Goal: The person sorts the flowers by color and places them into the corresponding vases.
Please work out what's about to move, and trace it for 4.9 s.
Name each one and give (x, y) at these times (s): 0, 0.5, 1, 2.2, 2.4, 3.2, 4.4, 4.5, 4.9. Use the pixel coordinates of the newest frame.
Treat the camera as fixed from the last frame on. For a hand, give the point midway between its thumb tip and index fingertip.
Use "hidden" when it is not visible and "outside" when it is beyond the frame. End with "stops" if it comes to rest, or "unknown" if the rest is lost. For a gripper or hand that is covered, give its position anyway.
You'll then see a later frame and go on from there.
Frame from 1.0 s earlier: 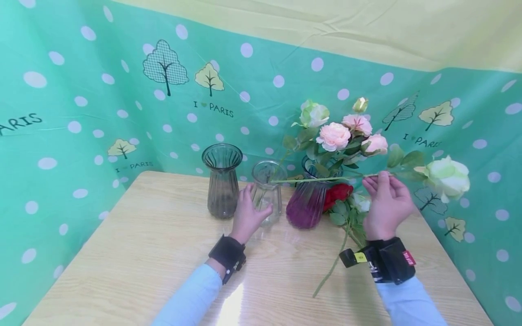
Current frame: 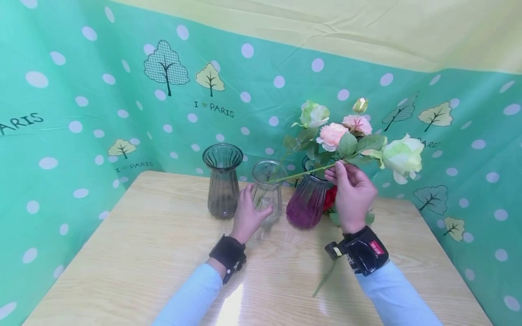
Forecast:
pale green-white rose: (403, 157) (365, 144) (327, 124) (284, 108) stops
right hand: (335, 162) (309, 158) (288, 155) (272, 162) (275, 162) (305, 174) (355, 238) (353, 239) (349, 240)

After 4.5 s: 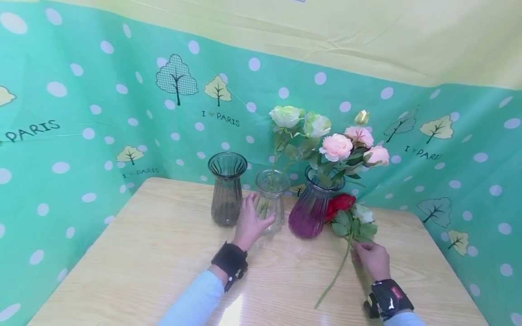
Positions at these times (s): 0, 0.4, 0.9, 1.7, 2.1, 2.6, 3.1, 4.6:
pale green-white rose: (364, 216) (364, 215) (365, 215) (413, 201) (440, 202) (445, 193) (435, 178) (323, 125)
right hand: (355, 248) (351, 249) (347, 247) (369, 219) (374, 201) (363, 190) (349, 181) (285, 170)

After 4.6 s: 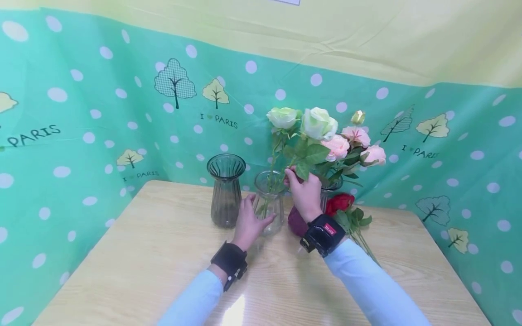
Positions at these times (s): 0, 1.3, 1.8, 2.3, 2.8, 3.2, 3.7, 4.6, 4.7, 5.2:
pale green-white rose: (319, 125) (280, 124) (275, 125) (259, 125) stops
left hand: (262, 205) (261, 205) (261, 205) (262, 205) (262, 205) (262, 205) (260, 204) (217, 197) (214, 195) (215, 191)
right hand: (283, 170) (268, 173) (265, 174) (262, 175) (265, 172) (276, 170) (321, 177) (371, 208) (373, 212) (377, 229)

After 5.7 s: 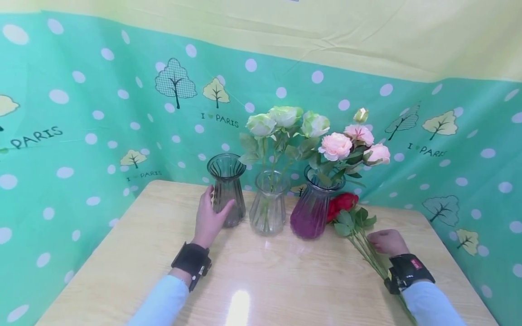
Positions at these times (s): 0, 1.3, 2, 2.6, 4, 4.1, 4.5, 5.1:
red rose: (343, 203) (388, 199) (436, 184) (416, 170) (332, 138) (326, 137) (303, 137) (286, 138)
right hand: (370, 240) (380, 225) (367, 187) (341, 159) (269, 152) (264, 153) (250, 158) (241, 163)

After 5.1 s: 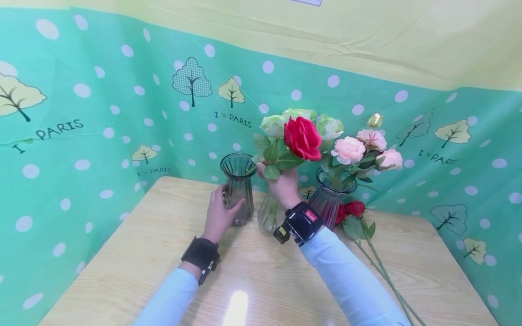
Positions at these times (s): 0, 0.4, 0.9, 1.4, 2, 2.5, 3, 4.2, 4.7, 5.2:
red rose: (303, 139) (293, 141) (284, 140) (279, 135) stops
red rose: (355, 209) (355, 209) (355, 209) (355, 209) (355, 209) (355, 209) (355, 209) (355, 209) (355, 207) (389, 188)
right hand: (256, 162) (252, 167) (252, 170) (259, 170) (285, 182) (332, 203) (375, 225) (369, 242) (370, 242) (386, 223)

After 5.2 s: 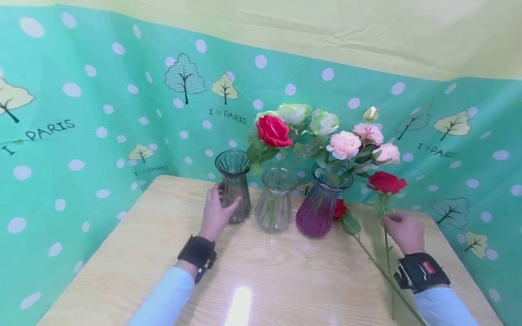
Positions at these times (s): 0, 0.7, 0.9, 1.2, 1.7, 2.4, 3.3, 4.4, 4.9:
red rose: (386, 183) (447, 185) (454, 185) (461, 180) (443, 163) (377, 150) (302, 140) (273, 144) (267, 147)
right hand: (384, 219) (386, 205) (383, 199) (377, 184) (350, 159) (303, 153) (258, 159) (244, 164) (246, 172)

